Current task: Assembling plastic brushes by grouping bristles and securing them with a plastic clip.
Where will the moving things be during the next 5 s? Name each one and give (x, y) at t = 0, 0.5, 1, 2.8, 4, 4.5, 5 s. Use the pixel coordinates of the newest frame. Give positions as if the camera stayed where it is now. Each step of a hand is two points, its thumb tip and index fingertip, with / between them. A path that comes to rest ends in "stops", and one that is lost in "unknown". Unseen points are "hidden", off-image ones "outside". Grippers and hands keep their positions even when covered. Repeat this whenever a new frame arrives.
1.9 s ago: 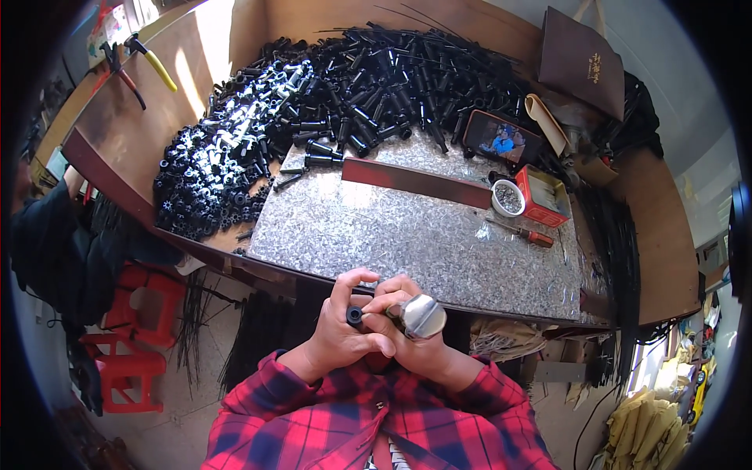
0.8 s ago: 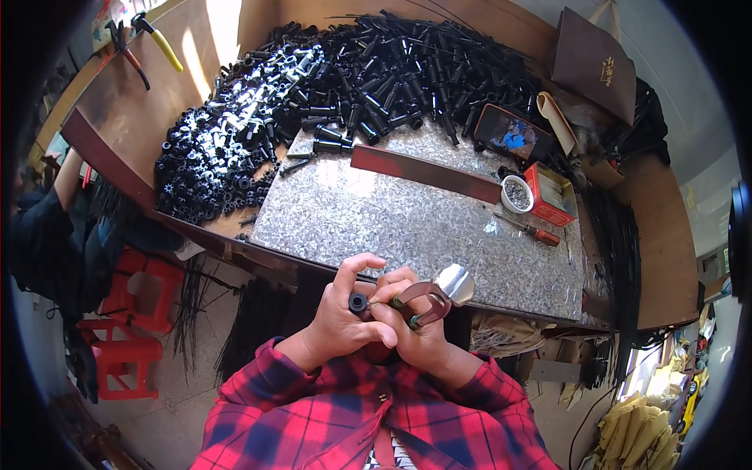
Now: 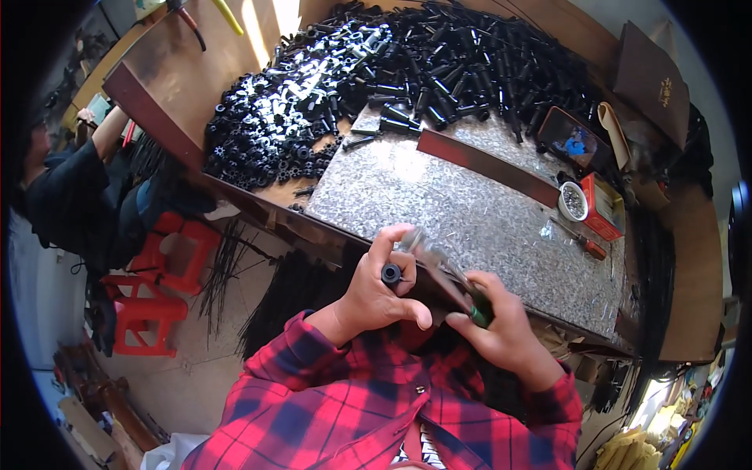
green-handled pincers: (449, 283) (468, 311) (473, 309) (529, 241) (552, 253) stops
black rib assembly with round plastic hub: (391, 275) (399, 275) (406, 281) hidden hidden hidden hidden
left hand: (426, 331)/(416, 231) (444, 325)/(429, 248) (454, 329)/(433, 248) unknown
right hand: (453, 319)/(465, 285) (488, 327)/(485, 287) (501, 322)/(494, 284) (539, 266)/(549, 231) (635, 313)/(646, 308) (647, 302)/(650, 301) (643, 303)/(650, 303)

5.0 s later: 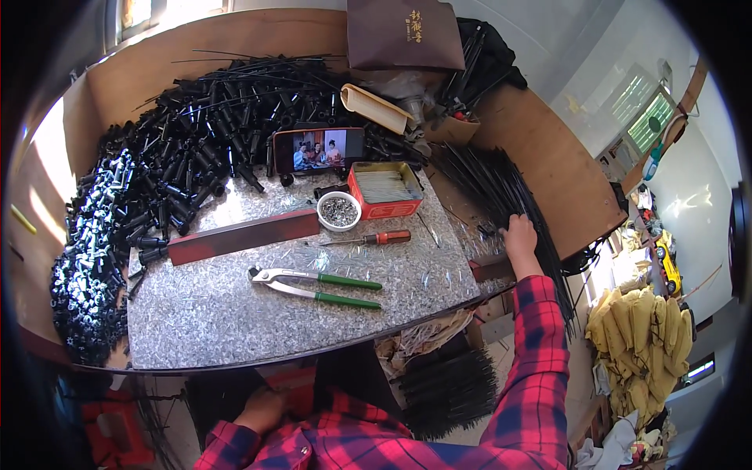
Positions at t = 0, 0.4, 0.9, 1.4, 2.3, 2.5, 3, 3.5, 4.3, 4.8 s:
bunch of thin black ribs: hidden (522, 213) (547, 140) (395, 127) (99, 245) (105, 248) (85, 258) (91, 261) (86, 276) (82, 279)
left hand: (291, 408)/(288, 395) (291, 408)/(288, 396) (292, 409)/(291, 391) (343, 309)/(253, 217) (97, 223)/(93, 210) (110, 229)/(107, 213) (99, 248)/(97, 234) (104, 252)/(104, 239) (106, 274)/(96, 230) (99, 273)/(88, 237)
right hand: (507, 230)/(515, 225) (509, 215)/(522, 215) (554, 160)/(558, 157) (441, 154)/(449, 139) (210, 372)/(203, 336) (173, 313)/(174, 313) (277, 102)/(257, 120) (158, 189)/(174, 196) (102, 271)/(110, 246) (129, 291)/(128, 268)

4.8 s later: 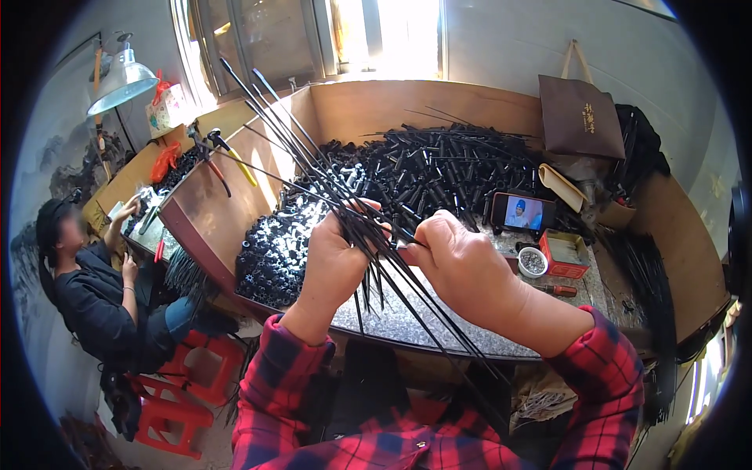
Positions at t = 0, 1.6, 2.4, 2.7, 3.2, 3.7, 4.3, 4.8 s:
bunch of thin black ribs: (367, 230) (381, 231) (436, 251) (426, 304) (441, 300) (444, 297) (441, 293) (428, 290)
left hand: (380, 234)/(378, 208) (396, 231)/(400, 209) (452, 246)/(463, 229) (417, 352)/(447, 319) (444, 365)/(463, 324) (448, 366)/(459, 316) (441, 363)/(452, 316) (428, 363)/(439, 316)
right hand: (416, 251)/(427, 237) (431, 282)/(427, 286) (458, 355)/(451, 359) (436, 382)/(435, 387) (443, 375)/(436, 360) (499, 351)/(498, 342) (545, 327)/(545, 319) (486, 267)/(486, 265)

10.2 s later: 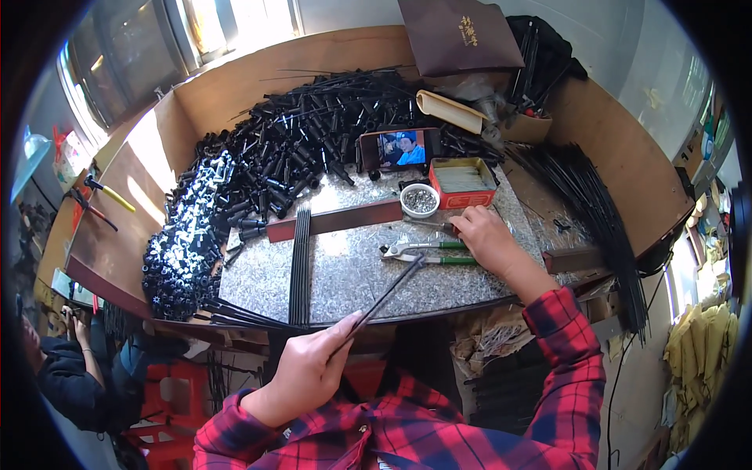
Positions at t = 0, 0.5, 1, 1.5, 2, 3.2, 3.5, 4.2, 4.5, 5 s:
red-handled awl: (447, 227) (467, 282) (451, 299) (440, 302) (438, 301) (431, 288) (443, 290) stops
single hinged black rib: (364, 317) (360, 336) (361, 335) (362, 337) (365, 337) (368, 334) stops
left hand: (348, 342)/(361, 313) (341, 359)/(347, 326) (344, 357)/(347, 323) (346, 360)/(349, 324) (351, 363)/(353, 327) stops
right hand: (464, 235)/(459, 222) (483, 293)/(471, 272) (465, 310)/(448, 290) (458, 316)/(441, 295) (455, 317)/(434, 295) (444, 300)/(424, 279) (449, 280)/(443, 258) (465, 257)/(458, 243) (455, 277)/(433, 259) (457, 268)/(429, 253)

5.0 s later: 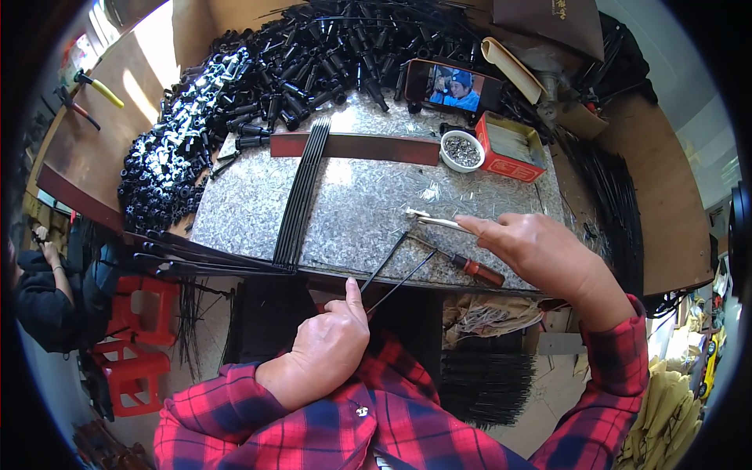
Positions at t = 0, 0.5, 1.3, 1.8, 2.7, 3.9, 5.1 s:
green-handled pincers: (470, 228) (469, 227) (484, 204) (499, 207) stops
red-handled awl: (459, 261) (459, 261) (459, 261) (464, 262) (513, 220) (526, 203) (526, 203)
bunch of thin black ribs: (300, 197) (300, 197) (300, 197) (300, 197) (300, 197) (300, 197) (317, 192)
single hinged black rib: (365, 289) (367, 288) (356, 285) (344, 274) (366, 279) (567, 193) (356, 229)
left hand: (342, 321)/(349, 280) (342, 320)/(351, 282) (332, 317)/(342, 280) (329, 308)/(349, 278) (338, 321)/(354, 285) (297, 328)/(267, 302) (323, 296)/(324, 211)
right hand: (493, 247)/(467, 219) (497, 255)/(469, 222) (493, 226)/(492, 195) (464, 268)/(487, 267) (511, 237)/(521, 237) (520, 276)/(497, 263) (338, 300)/(340, 294)

